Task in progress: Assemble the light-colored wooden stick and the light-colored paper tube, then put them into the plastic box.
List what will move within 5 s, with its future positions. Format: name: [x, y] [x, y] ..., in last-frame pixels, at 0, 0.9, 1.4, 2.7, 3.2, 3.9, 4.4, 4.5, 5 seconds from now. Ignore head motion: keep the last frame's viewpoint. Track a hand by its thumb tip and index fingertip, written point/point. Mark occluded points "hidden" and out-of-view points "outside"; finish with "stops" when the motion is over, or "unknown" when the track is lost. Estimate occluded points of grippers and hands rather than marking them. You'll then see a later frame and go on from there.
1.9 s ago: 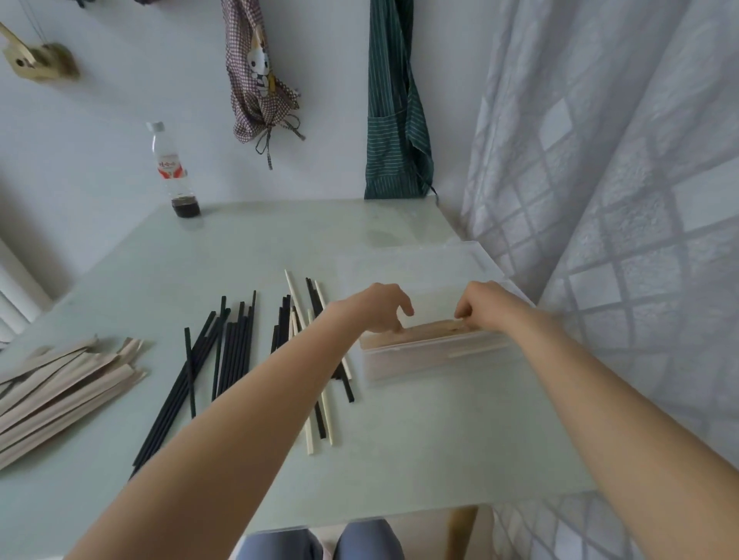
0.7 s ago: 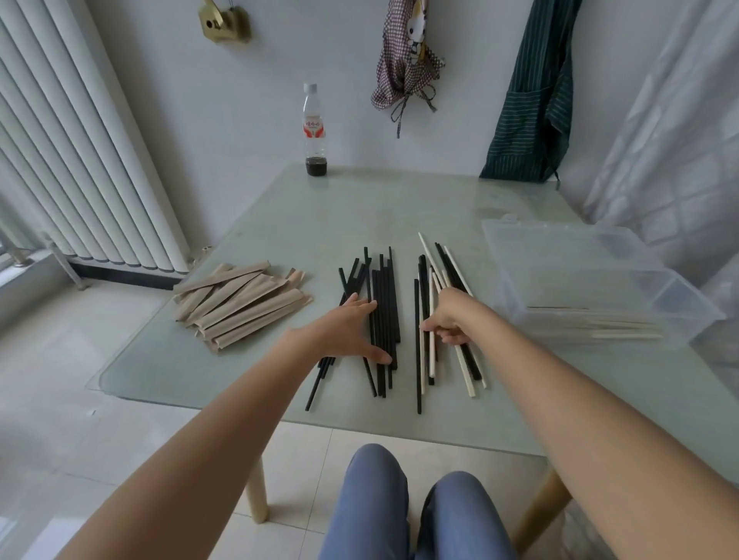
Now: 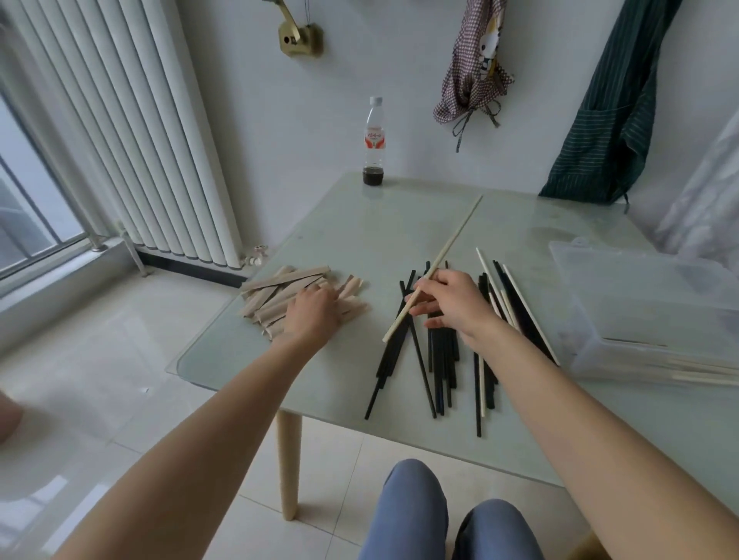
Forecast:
light wooden chopstick: [433, 268] [447, 291] [472, 295] [434, 289] [420, 292] [418, 292] [420, 294] [421, 294] [406, 295]
light wooden chopstick: [482, 364] [482, 364] [482, 364] [482, 364] [482, 364] [482, 364] [482, 364] [478, 365] [467, 317]
light brown paper sleeve: [318, 306] [338, 292] [343, 295] [369, 292] [388, 292] [374, 300] [377, 303] [377, 303] [368, 310]
left hand: [337, 303]/[330, 301] [367, 267]/[367, 285] [380, 291]/[363, 293] [399, 285]/[401, 294] [423, 290]/[423, 299] [403, 293]/[401, 301] [405, 296]/[403, 306] [407, 296]/[402, 307] [400, 293]/[401, 304]
right hand: [420, 279]/[413, 288] [444, 282]/[434, 295] [445, 282]/[446, 298] [458, 281]/[460, 284] [451, 286]/[447, 287] [482, 331]/[489, 316] [472, 340]/[484, 330] [473, 341]/[479, 334] [469, 293]/[464, 303]

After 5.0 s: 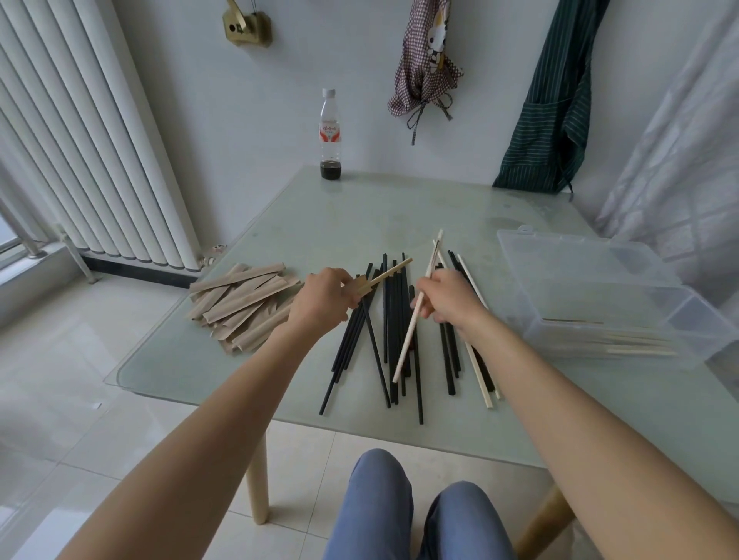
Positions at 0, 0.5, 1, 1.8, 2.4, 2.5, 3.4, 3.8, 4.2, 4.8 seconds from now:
light wooden chopstick: [360, 288] [359, 294] [359, 294] [363, 292] [362, 288] [364, 288] [494, 276] [602, 289] [584, 321] [595, 326]
light wooden chopstick: [418, 306] [440, 253] [448, 246] [417, 274] [375, 285] [373, 286] [505, 274] [613, 285] [591, 319] [598, 324]
light brown paper sleeve: [323, 305] [318, 310] [320, 310] [324, 302] [328, 291] [330, 292] [468, 275] [582, 287] [570, 318] [575, 324]
left hand: [355, 286]/[356, 297] [350, 303]/[356, 302] [360, 303]/[362, 303] [371, 301]/[372, 298] [367, 290]/[373, 292] [368, 289]/[374, 293] [519, 277]/[518, 278] [617, 280]/[621, 281] [584, 297]/[594, 306] [469, 277]/[475, 273]
right hand: [422, 282]/[417, 293] [444, 249]/[434, 248] [449, 243]/[440, 243] [420, 262]/[430, 259] [410, 269]/[408, 270] [414, 270]/[412, 273] [540, 273]/[542, 276] [649, 289]/[643, 291] [632, 317]/[619, 318] [528, 267]/[507, 268]

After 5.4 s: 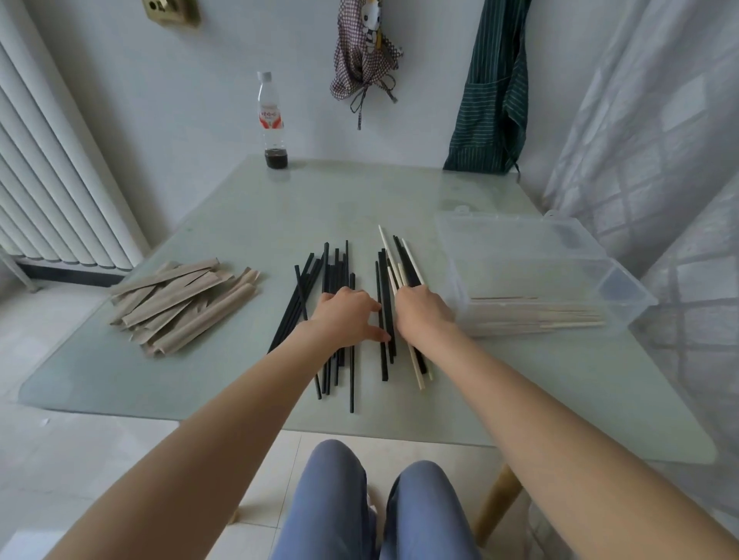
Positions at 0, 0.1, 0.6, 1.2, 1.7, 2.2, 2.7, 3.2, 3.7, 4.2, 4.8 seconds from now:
light wooden chopstick: [401, 306] [401, 306] [368, 288] [313, 285] [342, 276] [363, 279] [362, 277] [321, 286] [307, 280] [313, 286] [311, 264]
light brown paper sleeve: hidden hidden hidden [209, 307] [220, 295] [235, 286] [254, 281] [265, 281] [277, 276] [283, 281] [271, 272]
left hand: [390, 333]/[380, 298] [390, 333]/[380, 300] [323, 290]/[328, 270] [231, 287]/[231, 296] [262, 277]/[247, 269] [272, 285]/[271, 270] [295, 288]/[296, 276] [307, 292]/[310, 279] [322, 280]/[316, 272] [320, 281]/[321, 287] [307, 251]/[294, 260]
right hand: [413, 316]/[406, 304] [404, 318]/[402, 303] [364, 281]/[365, 290] [301, 282]/[293, 279] [330, 267]/[320, 280] [346, 272]/[342, 280] [339, 274]/[334, 278] [338, 282]/[336, 280] [330, 270]/[335, 273] [337, 277]/[346, 267] [403, 282]/[404, 279]

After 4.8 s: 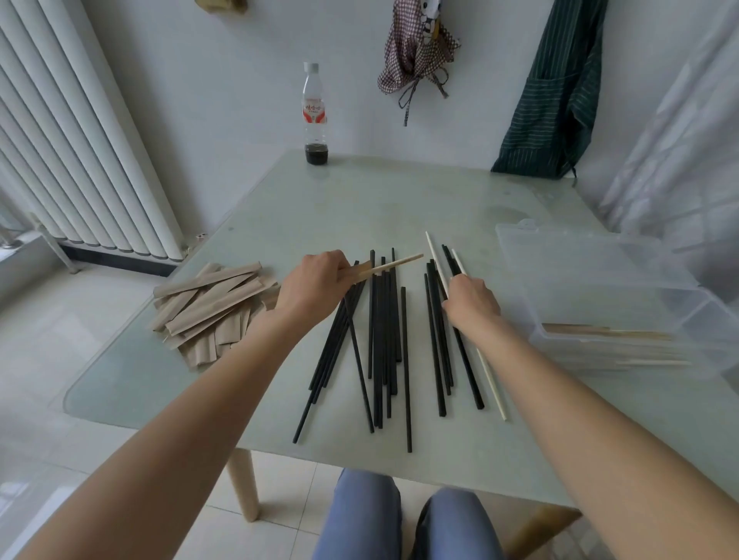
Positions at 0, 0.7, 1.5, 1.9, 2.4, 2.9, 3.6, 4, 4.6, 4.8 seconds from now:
light wooden chopstick: [358, 275] [341, 277] [353, 288] [353, 292] [359, 302] [361, 303] [362, 291] [385, 281] [622, 292] [631, 312]
light wooden chopstick: [451, 304] [438, 290] [419, 302] [445, 289] [447, 289] [422, 299] [372, 286] [389, 276] [626, 288] [634, 309]
light brown paper sleeve: [319, 285] [305, 287] [301, 293] [301, 294] [310, 298] [321, 295] [329, 286] [362, 272] [580, 287] [591, 306]
left hand: [359, 264]/[343, 272] [316, 278]/[326, 277] [313, 283]/[327, 285] [319, 282]/[328, 284] [345, 292]/[345, 293] [356, 290]/[359, 287] [365, 283]/[373, 280] [402, 269]/[410, 270] [657, 294]/[624, 278] [671, 316]/[630, 301]
right hand: [457, 301]/[456, 296] [448, 301]/[435, 287] [423, 297]/[394, 289] [420, 279]/[419, 288] [421, 286]/[416, 281] [410, 290]/[407, 290] [428, 278]/[426, 278] [447, 270]/[443, 265] [664, 295]/[637, 288] [677, 315]/[644, 311]

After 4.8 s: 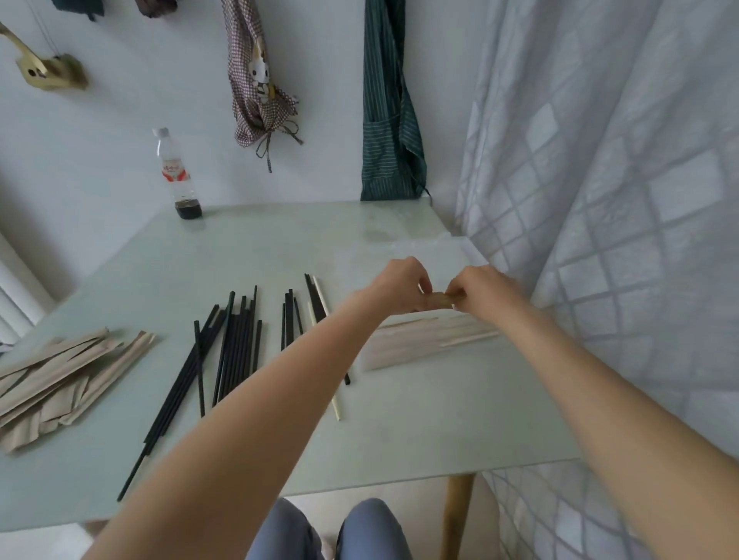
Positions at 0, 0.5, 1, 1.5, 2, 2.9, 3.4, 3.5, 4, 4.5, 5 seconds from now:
light wooden chopstick: [425, 303] [412, 327] [412, 327] [412, 327] hidden hidden hidden hidden hidden hidden hidden
light wooden chopstick: [427, 299] [414, 324] [414, 324] [414, 324] hidden hidden hidden hidden hidden hidden hidden
light brown paper sleeve: [404, 304] [396, 328] [396, 328] [396, 328] hidden hidden hidden hidden hidden hidden hidden
light wooden chopstick: [327, 367] [327, 367] [327, 367] [317, 362] [235, 312] [229, 281] [271, 268] [277, 268] [243, 279] [232, 298] [225, 312]
light brown paper sleeve: [110, 378] [110, 378] [110, 378] [110, 378] [110, 378] [121, 358] [154, 348] [153, 347] [148, 342] [158, 347] [172, 342]
left hand: [446, 299]/[427, 293] [370, 287]/[381, 281] [292, 350]/[307, 335] [305, 343]/[310, 357] [188, 325]/[196, 334] [146, 331]/[144, 339] [183, 341]/[176, 330] [181, 343]/[172, 331] [179, 335]/[183, 339] [184, 338]/[189, 341] [203, 327]/[207, 336]
right hand: [463, 297]/[445, 299] [422, 287]/[407, 283] [322, 351]/[314, 342] [321, 363]/[319, 360] [212, 332]/[220, 338] [208, 302]/[199, 308] [246, 287]/[238, 286] [249, 284]/[245, 283] [201, 301]/[204, 305] [226, 288]/[225, 296] [247, 284]/[242, 293]

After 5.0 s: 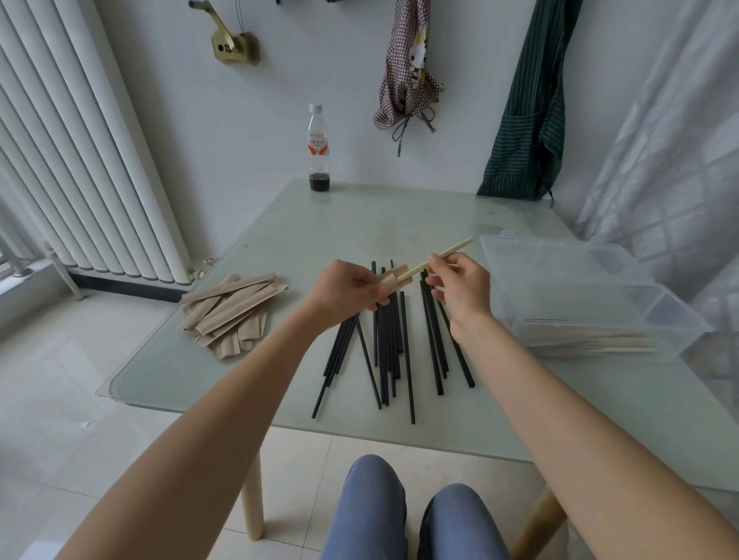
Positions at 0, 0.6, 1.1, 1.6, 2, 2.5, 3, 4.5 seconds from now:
light wooden chopstick: [404, 275] [403, 275] [400, 271] [368, 263] [335, 264] [366, 281] [376, 291] [549, 268]
light wooden chopstick: hidden [465, 299] [459, 309] [439, 292] [441, 289] [453, 262] [440, 283] [551, 265]
light brown paper sleeve: [363, 293] [374, 292] [374, 289] [343, 285] [309, 287] [328, 299] [351, 295] [512, 267]
left hand: [388, 285]/[387, 293] [396, 277]/[394, 287] [392, 275]/[390, 282] [360, 272]/[362, 282] [325, 273]/[330, 278] [360, 288]/[353, 297] [373, 294]/[377, 292] [536, 262]/[541, 267]
right hand: [432, 253]/[430, 260] [461, 309]/[461, 300] [461, 308]/[459, 302] [437, 290]/[435, 295] [410, 283]/[412, 290] [421, 262]/[417, 263] [414, 278]/[409, 275] [572, 270]/[569, 274]

